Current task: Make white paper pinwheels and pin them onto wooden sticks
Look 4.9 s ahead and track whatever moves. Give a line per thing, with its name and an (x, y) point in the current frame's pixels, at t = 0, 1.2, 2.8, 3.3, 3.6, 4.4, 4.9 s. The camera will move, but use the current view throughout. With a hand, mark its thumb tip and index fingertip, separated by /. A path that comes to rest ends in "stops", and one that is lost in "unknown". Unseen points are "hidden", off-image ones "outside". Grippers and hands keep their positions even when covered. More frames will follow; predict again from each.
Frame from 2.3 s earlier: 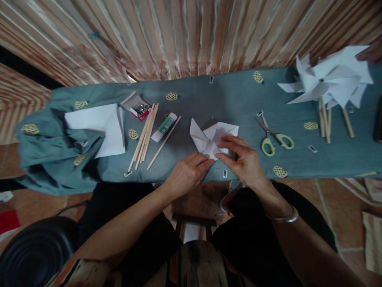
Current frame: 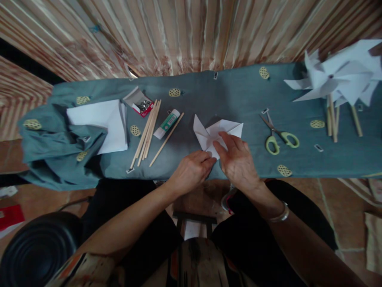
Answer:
white paper pinwheel without a stick: (214, 138) (214, 139) (212, 141) (214, 142) (214, 149) (222, 142) (223, 140)
left hand: (212, 165)/(214, 163) (202, 161)/(201, 160) (264, 178)/(257, 178) (245, 184)/(242, 183) (223, 179)/(223, 178) (213, 164)/(217, 159) (222, 165)/(220, 162)
right hand: (219, 152)/(208, 145) (216, 151)/(206, 145) (228, 141)/(217, 134) (236, 131)/(231, 120) (243, 139)/(238, 129) (245, 159)/(243, 154) (253, 152)/(243, 147)

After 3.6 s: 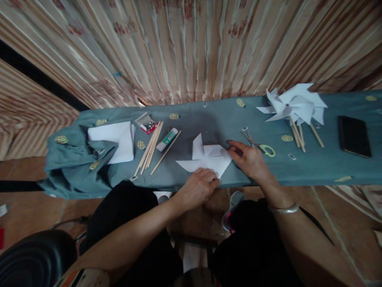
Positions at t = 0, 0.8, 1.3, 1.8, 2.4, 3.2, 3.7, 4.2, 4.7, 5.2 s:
white paper pinwheel without a stick: (207, 159) (213, 153) (214, 152) (212, 151) (210, 150) stops
left hand: (216, 185)/(216, 184) (206, 171)/(209, 168) (214, 173)/(213, 171) (214, 170)/(212, 171) stops
right hand: (230, 151)/(226, 143) (233, 167)/(232, 164) (238, 159)/(230, 157) (228, 164)/(223, 161) (218, 158)/(218, 157) (217, 156)/(216, 159) (216, 155)/(215, 159) (216, 155)/(216, 159) (215, 155)/(215, 159) (213, 155)/(210, 158)

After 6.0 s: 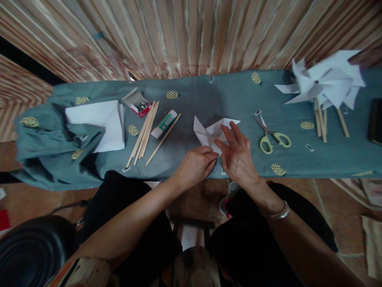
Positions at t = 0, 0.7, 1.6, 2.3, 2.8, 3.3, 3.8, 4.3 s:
white paper pinwheel without a stick: (214, 136) (213, 138) (217, 136) (217, 133) (218, 134) (220, 136) (227, 136) (226, 139)
left hand: (216, 160)/(218, 162) (197, 146)/(197, 140) (212, 135)/(215, 135) (227, 140)/(219, 132) (225, 142)/(217, 135) (223, 141)/(218, 135) (230, 143)/(222, 136) (231, 146)/(223, 138)
right hand: (220, 150)/(211, 144) (220, 148)/(211, 144) (225, 145)/(214, 142) (219, 159)/(217, 134) (224, 159)/(219, 137) (229, 156)/(227, 134) (238, 140)/(230, 141) (226, 142)/(227, 148)

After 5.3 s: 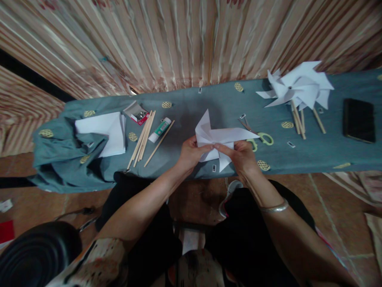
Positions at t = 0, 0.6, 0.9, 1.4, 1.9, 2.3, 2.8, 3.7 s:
white paper pinwheel without a stick: (214, 142) (215, 142) (214, 143) (214, 142) (214, 143) (212, 141) (208, 132) (182, 117)
left hand: (218, 146)/(212, 141) (218, 146)/(212, 141) (216, 146)/(210, 143) (216, 146)/(210, 141) (215, 147)/(209, 142) (214, 146)/(208, 141) (209, 137)/(203, 133) (182, 122)/(182, 122)
right hand: (213, 145)/(215, 143) (214, 144)/(215, 142) (212, 145)/(213, 143) (213, 144)/(214, 141) (211, 145)/(213, 144) (211, 146)/(214, 143) (227, 135)/(222, 137) (196, 142)/(200, 143)

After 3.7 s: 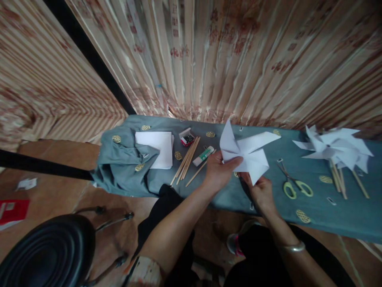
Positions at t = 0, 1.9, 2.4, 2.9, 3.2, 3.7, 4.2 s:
white paper pinwheel without a stick: (244, 155) (169, 126) (172, 126) (175, 126) (173, 125) (196, 128) (209, 126)
left hand: (245, 159)/(240, 158) (172, 130)/(168, 128) (176, 130)/(172, 129) (178, 130)/(174, 128) (176, 130)/(172, 127) (200, 131)/(193, 128) (214, 129)/(206, 126)

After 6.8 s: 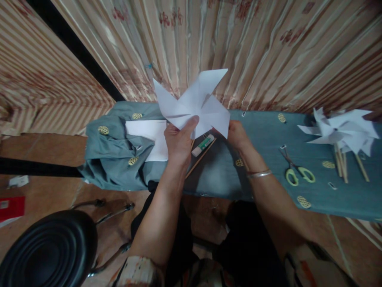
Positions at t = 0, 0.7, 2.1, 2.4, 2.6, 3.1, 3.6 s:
white paper pinwheel without a stick: (196, 111) (245, 139) (251, 147) (251, 147) (252, 147) stops
small metal thumbtack: hidden (265, 153) (255, 153) stops
left hand: (202, 115)/(195, 115) (246, 145)/(241, 142) (255, 153)/(252, 149) (256, 154)/(251, 149) (256, 154)/(251, 149) (261, 157)/(253, 151) (261, 154)/(252, 147)
right hand: (214, 131)/(218, 132) (267, 155)/(267, 156) (260, 156)/(257, 157) (259, 156)/(256, 157) (258, 156)/(257, 158) (258, 156)/(257, 157) (260, 156)/(271, 140)

